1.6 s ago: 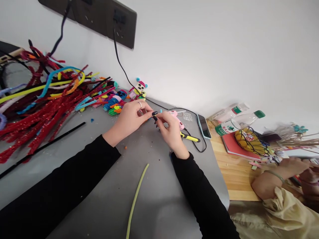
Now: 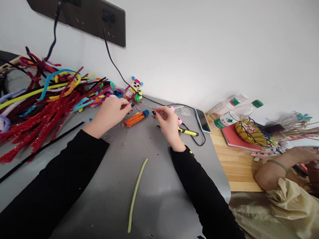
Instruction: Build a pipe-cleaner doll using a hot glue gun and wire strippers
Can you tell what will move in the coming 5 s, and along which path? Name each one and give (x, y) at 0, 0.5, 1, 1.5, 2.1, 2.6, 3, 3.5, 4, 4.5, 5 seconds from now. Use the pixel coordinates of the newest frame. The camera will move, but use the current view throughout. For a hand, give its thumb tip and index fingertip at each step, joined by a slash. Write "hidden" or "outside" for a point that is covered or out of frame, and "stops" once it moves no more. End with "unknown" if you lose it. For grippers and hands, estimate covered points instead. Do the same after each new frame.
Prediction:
orange pipe-cleaner doll with blue top: (137, 118) (137, 117) (147, 110) (149, 110) (151, 112) (151, 112) (148, 106) (151, 108) (151, 110) (147, 104) (148, 106)
left hand: (131, 106)/(128, 112) (137, 116)/(134, 118) (146, 108)/(142, 109) (149, 108)/(143, 109) (151, 112)/(144, 112) (153, 113)/(144, 113) (147, 108)/(141, 107) (152, 112)/(148, 106) (153, 113)/(147, 107) (151, 109)/(143, 103) (145, 106)/(144, 106)
right hand: (155, 112)/(153, 111) (153, 111)/(153, 113) (156, 107)/(157, 109) (156, 107)/(162, 109) (157, 108)/(162, 109) (158, 109)/(162, 110) (161, 105)/(162, 107) (158, 107)/(157, 113) (158, 107)/(157, 113) (146, 112)/(149, 110) (145, 113)/(149, 113)

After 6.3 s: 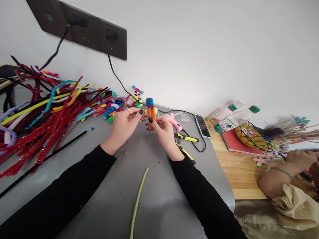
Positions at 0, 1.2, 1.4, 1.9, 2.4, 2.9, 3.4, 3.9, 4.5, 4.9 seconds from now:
orange pipe-cleaner doll with blue top: (151, 113) (144, 111) (142, 112) (147, 120) (138, 151) (136, 153) stops
pale yellow pipe cleaner: (137, 202) (137, 202) (135, 216) (158, 143) (150, 121) (146, 129) stops
long black pipe cleaner: (43, 161) (43, 161) (43, 161) (43, 161) (43, 161) outside (86, 127) (142, 120) (37, 96) (182, 96)
left hand: (143, 112)/(144, 113) (146, 113)/(143, 113) (143, 113)/(141, 114) (146, 124)/(137, 119) (138, 156)/(133, 156) (64, 141)/(67, 143) (93, 136)/(99, 134) (104, 154)/(115, 160) (18, 123)/(30, 122) (136, 111)/(143, 111)
right hand: (150, 119)/(152, 122) (138, 178)/(133, 171) (147, 188)/(141, 191) (180, 158)/(177, 160) (161, 134)/(159, 129) (169, 140)/(169, 132) (132, 159)/(130, 152) (128, 127)/(124, 132) (151, 123)/(149, 118) (151, 99)/(145, 107)

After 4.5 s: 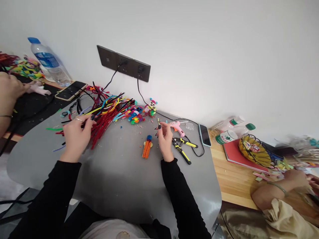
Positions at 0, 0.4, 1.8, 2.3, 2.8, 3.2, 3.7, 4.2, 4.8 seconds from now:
long black pipe cleaner: (102, 108) (180, 115) (195, 111) (176, 110) (176, 110) (177, 106) (180, 125) (185, 128) (180, 134)
pink hot glue gun: (176, 126) (176, 126) (176, 126) (175, 125) (179, 121) (179, 122) (168, 123) stops
left hand: (91, 120)/(94, 120) (151, 119)/(155, 118) (154, 118)/(157, 120) (153, 116)/(156, 116) (154, 116)/(156, 117) (152, 116)/(155, 117) (155, 119)/(159, 120) (155, 120)/(157, 121) (155, 119)/(156, 121)
right hand: (159, 128)/(159, 124) (161, 113)/(157, 117) (161, 117)/(161, 119) (182, 132)/(181, 130) (182, 130)/(180, 131) (181, 125)/(181, 126) (159, 118)/(161, 120) (158, 120)/(160, 122) (161, 118)/(160, 120)

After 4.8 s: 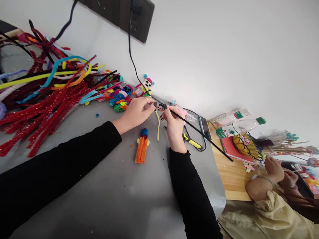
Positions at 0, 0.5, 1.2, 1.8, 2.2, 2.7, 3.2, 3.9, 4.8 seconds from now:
long black pipe cleaner: (196, 129) (201, 129) (196, 141) (197, 144) (195, 148) (194, 145) (193, 144) (191, 143) (197, 118)
left hand: (155, 105)/(155, 109) (158, 105)/(158, 108) (155, 107)/(155, 110) (153, 108)/(153, 111) (153, 108)/(152, 111) (153, 107)/(152, 111) (152, 106)/(152, 110) (155, 106)/(155, 109) (163, 104)/(157, 106)
right hand: (164, 105)/(162, 108) (162, 105)/(161, 106) (159, 106)/(160, 110) (160, 107)/(160, 112) (160, 108)/(159, 114) (158, 108)/(157, 114) (156, 109)/(157, 115) (164, 106)/(163, 110) (162, 105)/(162, 107)

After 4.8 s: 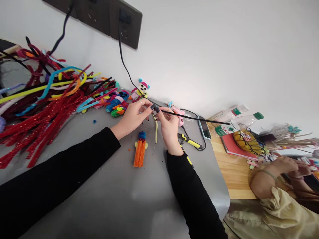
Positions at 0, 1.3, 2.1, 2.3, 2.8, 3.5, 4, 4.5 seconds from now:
long black pipe cleaner: (192, 118) (124, 74) (145, 81) (169, 81) (179, 104) (188, 105) stops
yellow and black wire strippers: (183, 140) (182, 138) (177, 110) (189, 112) (190, 112) (187, 113) (185, 112) (182, 112)
left hand: (158, 106)/(152, 109) (160, 111)/(154, 110) (155, 126)/(153, 127) (159, 123)/(155, 124) (159, 114)/(154, 122) (161, 109)/(153, 113) (158, 104)/(153, 113) (161, 113)/(153, 120)
right hand: (157, 107)/(157, 109) (190, 149)/(188, 137) (170, 131)/(161, 113) (175, 131)/(169, 109) (175, 131)/(173, 111) (171, 131)/(172, 107) (171, 130)/(172, 106) (169, 130)/(169, 107)

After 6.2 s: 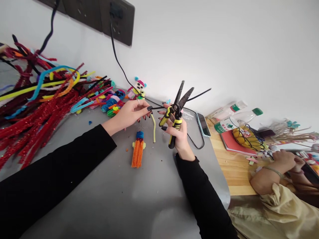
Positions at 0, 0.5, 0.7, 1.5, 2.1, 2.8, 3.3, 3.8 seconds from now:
long black pipe cleaner: (184, 102) (181, 72) (177, 65) (177, 82) (176, 85) (179, 108) (170, 119) (172, 118)
yellow and black wire strippers: (176, 113) (163, 122) (162, 122) (156, 125) (156, 126) (158, 123) (178, 113) (175, 116)
small black pipe-cleaner piece: hidden hidden hidden hidden hidden (147, 104) (142, 120) (140, 124)
left hand: (156, 108)/(149, 113) (146, 93)/(141, 100) (144, 92)/(140, 101) (149, 100)/(141, 110) (151, 101)/(140, 111) (152, 101)/(144, 110) (142, 119)/(137, 121) (143, 116)/(140, 121)
right hand: (165, 129)/(162, 109) (159, 132)/(158, 122) (159, 133)/(157, 125) (150, 135)/(150, 128) (151, 135)/(150, 130) (153, 133)/(153, 128) (169, 122)/(168, 113) (170, 122)/(169, 119)

